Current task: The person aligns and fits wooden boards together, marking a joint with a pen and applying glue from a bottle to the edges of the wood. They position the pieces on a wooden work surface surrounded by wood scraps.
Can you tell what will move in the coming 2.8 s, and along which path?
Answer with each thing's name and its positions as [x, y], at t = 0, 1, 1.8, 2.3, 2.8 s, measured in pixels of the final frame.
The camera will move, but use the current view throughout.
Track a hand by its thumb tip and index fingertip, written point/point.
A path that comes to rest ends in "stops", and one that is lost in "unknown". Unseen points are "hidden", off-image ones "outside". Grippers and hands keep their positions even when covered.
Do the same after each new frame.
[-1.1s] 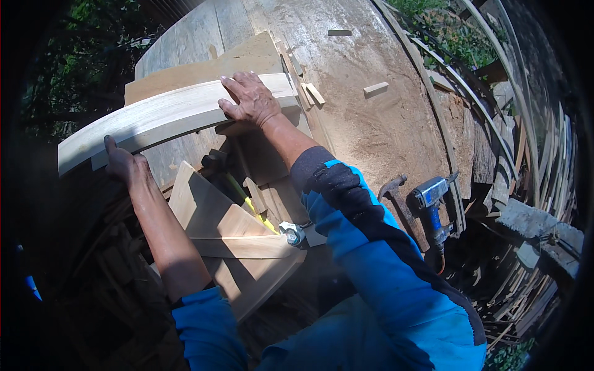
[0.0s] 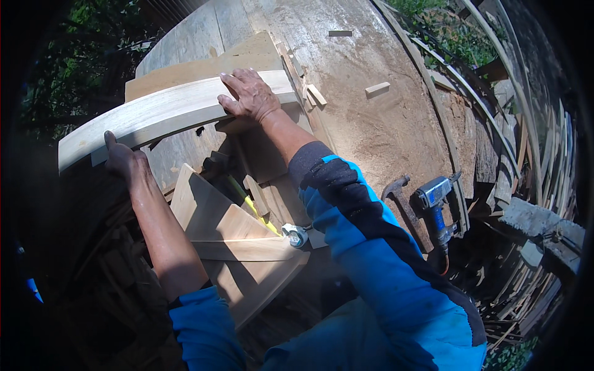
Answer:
long pale wooden board: [176, 108] [175, 127] [174, 164] [143, 167] [153, 260]
left hand: [108, 132]/[113, 133] [114, 152]/[119, 149] [128, 186]/[132, 182] [98, 221]/[102, 192] [222, 306]/[218, 304]
right hand: [220, 99]/[224, 75] [228, 120]/[231, 93] [244, 152]/[242, 120] [245, 132]/[260, 112] [218, 260]/[221, 247]

